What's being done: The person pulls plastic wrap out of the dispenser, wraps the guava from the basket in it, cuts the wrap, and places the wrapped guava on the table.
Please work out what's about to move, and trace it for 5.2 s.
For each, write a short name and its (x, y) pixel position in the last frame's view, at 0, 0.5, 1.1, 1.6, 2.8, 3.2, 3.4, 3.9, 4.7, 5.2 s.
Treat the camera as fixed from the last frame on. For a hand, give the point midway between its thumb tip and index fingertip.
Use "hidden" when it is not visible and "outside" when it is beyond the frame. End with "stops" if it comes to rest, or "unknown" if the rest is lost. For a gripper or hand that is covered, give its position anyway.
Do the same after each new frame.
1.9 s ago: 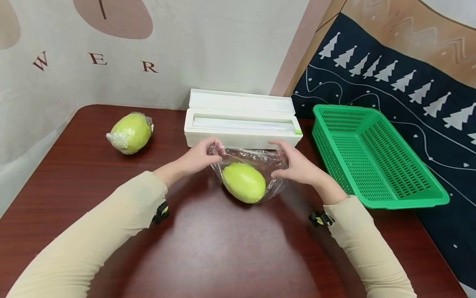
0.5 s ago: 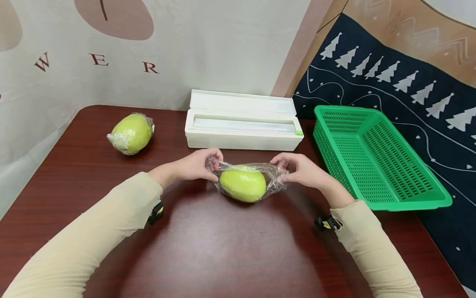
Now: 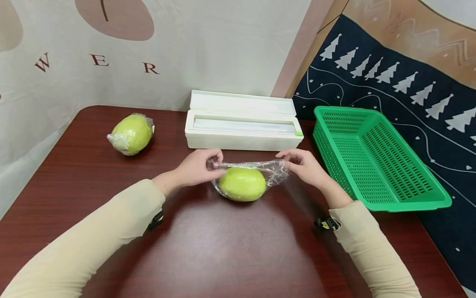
green guava: (242, 184) (244, 180) (244, 177) (245, 176) (245, 176) (245, 174) (245, 173) (245, 172) (250, 178) (250, 177)
left hand: (216, 171) (226, 174) (226, 172) (226, 171) (226, 164) (227, 158) (227, 158) (229, 158) (242, 169) (234, 171)
right hand: (274, 161) (275, 156) (256, 164) (257, 159) (255, 175) (255, 172) (255, 171) (256, 166) (256, 159) (256, 162)

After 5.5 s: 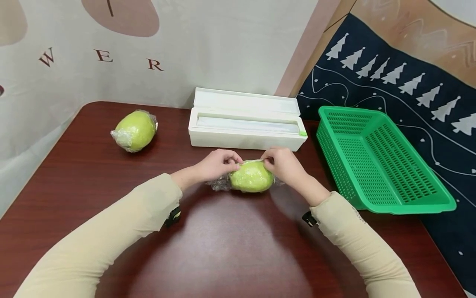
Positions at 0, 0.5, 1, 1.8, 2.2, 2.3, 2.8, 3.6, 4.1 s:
green guava: (251, 176) (251, 176) (250, 176) (250, 176) (248, 171) (248, 169) (250, 164) stops
clear plastic wrap sheet: (249, 176) (251, 175) (250, 175) (250, 176) (248, 171) (248, 169) (249, 166) stops
left hand: (234, 166) (231, 161) (233, 164) (233, 164) (232, 168) (233, 166) (234, 162) (233, 158) (232, 155)
right hand: (258, 161) (261, 161) (260, 162) (255, 177) (253, 167) (253, 165) (258, 157) (255, 158) (246, 161)

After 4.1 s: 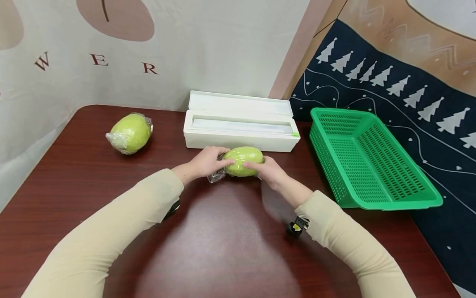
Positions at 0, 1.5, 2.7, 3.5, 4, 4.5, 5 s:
green guava: (243, 161) (242, 165) (241, 161) (238, 162) (238, 168) (238, 171) (239, 165)

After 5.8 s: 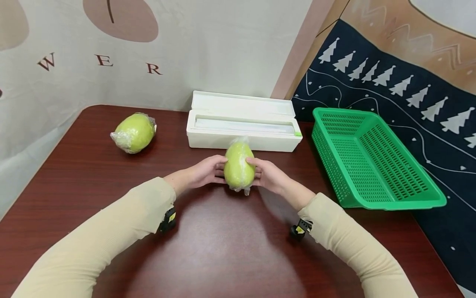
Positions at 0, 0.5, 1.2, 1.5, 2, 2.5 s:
green guava: (239, 166) (234, 168) (234, 163) (230, 160) (202, 143) hidden
clear plastic wrap sheet: (239, 166) (234, 168) (234, 163) (230, 160) (202, 143) hidden
left hand: (223, 161) (221, 161) (217, 158) (212, 154) (180, 137) unknown
right hand: (239, 162) (235, 163) (240, 155) (225, 157) (204, 142) unknown

